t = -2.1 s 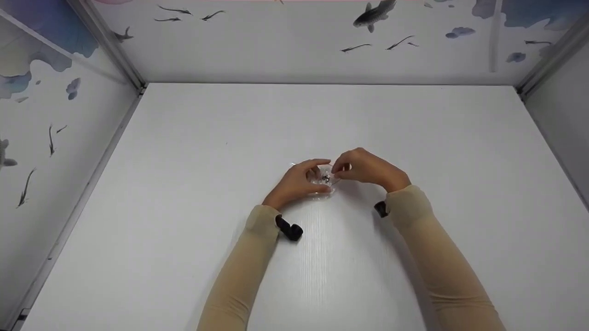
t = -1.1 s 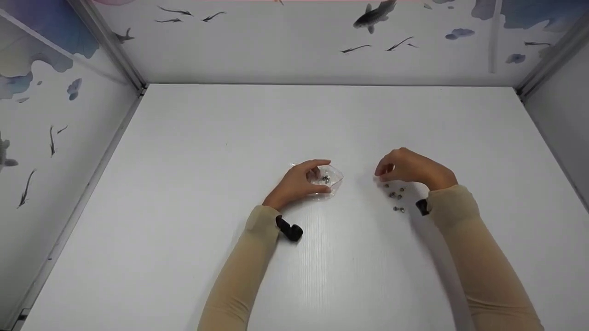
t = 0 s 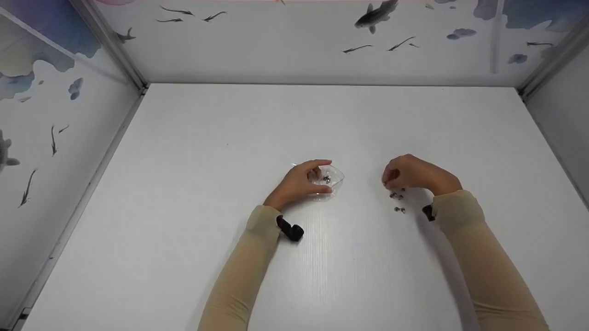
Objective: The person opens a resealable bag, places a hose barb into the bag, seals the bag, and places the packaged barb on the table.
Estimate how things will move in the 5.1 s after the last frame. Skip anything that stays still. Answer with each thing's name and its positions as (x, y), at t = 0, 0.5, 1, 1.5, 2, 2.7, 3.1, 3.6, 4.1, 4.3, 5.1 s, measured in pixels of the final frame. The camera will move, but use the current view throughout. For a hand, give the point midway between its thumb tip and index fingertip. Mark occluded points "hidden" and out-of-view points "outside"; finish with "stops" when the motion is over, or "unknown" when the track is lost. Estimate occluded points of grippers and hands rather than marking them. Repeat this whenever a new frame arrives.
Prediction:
small metal hose barb: (387, 187) (384, 185) (375, 178) (361, 173) (343, 173) (332, 175) (337, 180) stops
right hand: (390, 187) (387, 186) (380, 181) (366, 174) (348, 174) (337, 176) (340, 176) (359, 174) (387, 179) (396, 182) (406, 190)

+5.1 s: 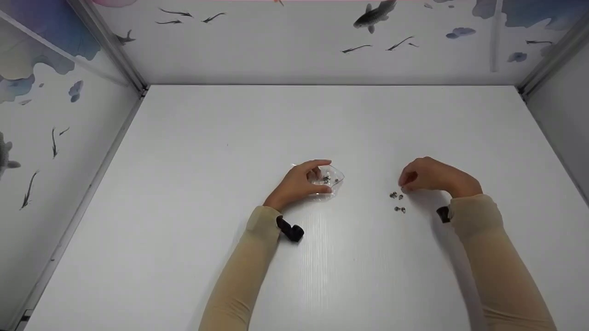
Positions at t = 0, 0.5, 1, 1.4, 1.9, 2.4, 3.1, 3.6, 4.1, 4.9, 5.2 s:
small metal hose barb: (403, 189) (399, 186) (389, 179) (378, 174) (358, 173) (339, 174) (336, 178) hidden hidden hidden hidden
right hand: (406, 190) (402, 186) (394, 181) (383, 176) (363, 174) (343, 175) (342, 178) (366, 178) (387, 184) (396, 196) (396, 196)

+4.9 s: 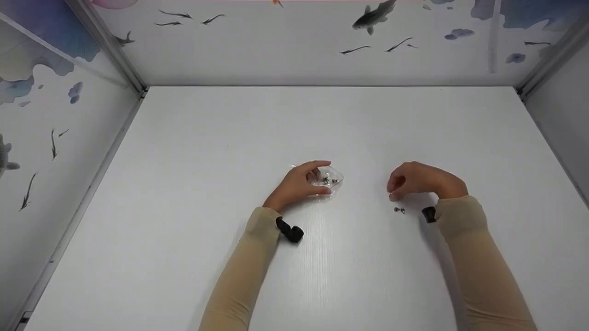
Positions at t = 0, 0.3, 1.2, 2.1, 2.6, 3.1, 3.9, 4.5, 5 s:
small metal hose barb: (391, 196) (390, 196) (380, 183) (338, 175) (331, 177) hidden hidden hidden hidden
right hand: (395, 197) (395, 197) (388, 184) (343, 176) (337, 178) (352, 177) (393, 190) (396, 194) (396, 194)

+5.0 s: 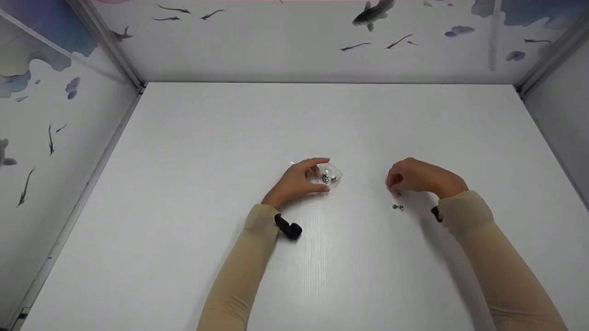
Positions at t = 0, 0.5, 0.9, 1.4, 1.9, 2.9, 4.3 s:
small metal hose barb: (391, 190) (380, 184) (365, 175) (344, 171) (332, 173) hidden hidden
right hand: (394, 192) (386, 186) (370, 179) (349, 174) (337, 175) (375, 178) (402, 197)

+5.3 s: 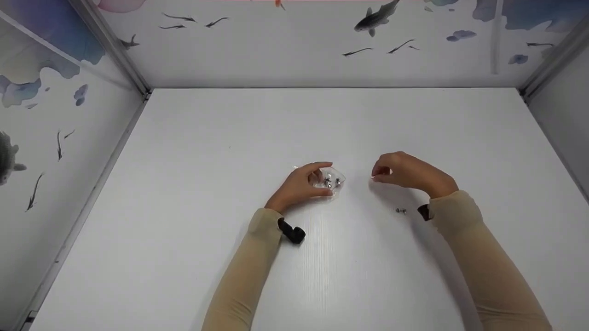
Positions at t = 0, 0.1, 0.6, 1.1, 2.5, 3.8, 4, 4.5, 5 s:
small metal hose barb: (374, 179) (369, 179) (347, 176) (336, 177) hidden hidden hidden hidden hidden
small metal hose barb: (399, 211) (399, 211) (399, 211) (399, 211) (399, 211) (397, 211) (397, 211) (391, 203) (375, 188)
right hand: (379, 183) (374, 182) (353, 178) (341, 179) (382, 188) (402, 212) (400, 211) (397, 203) (380, 190)

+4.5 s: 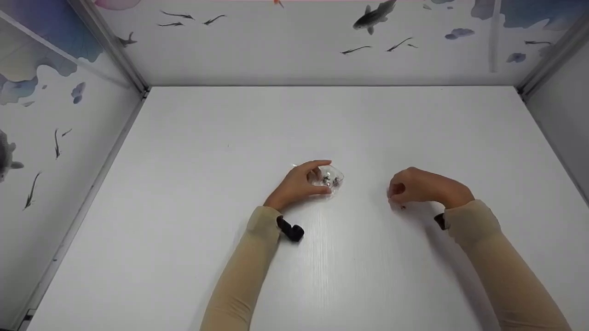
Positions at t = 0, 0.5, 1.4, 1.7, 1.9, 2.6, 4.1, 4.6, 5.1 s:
small metal hose barb: (390, 200) (374, 185) (337, 176) (333, 177) hidden hidden hidden hidden hidden
small metal hose barb: (403, 207) (403, 207) (403, 207) (403, 207) (403, 207) (403, 207) (400, 207) (397, 205) (386, 195)
right hand: (396, 201) (379, 187) (342, 179) (338, 178) (340, 178) (370, 185) (406, 208) (402, 206) (393, 196)

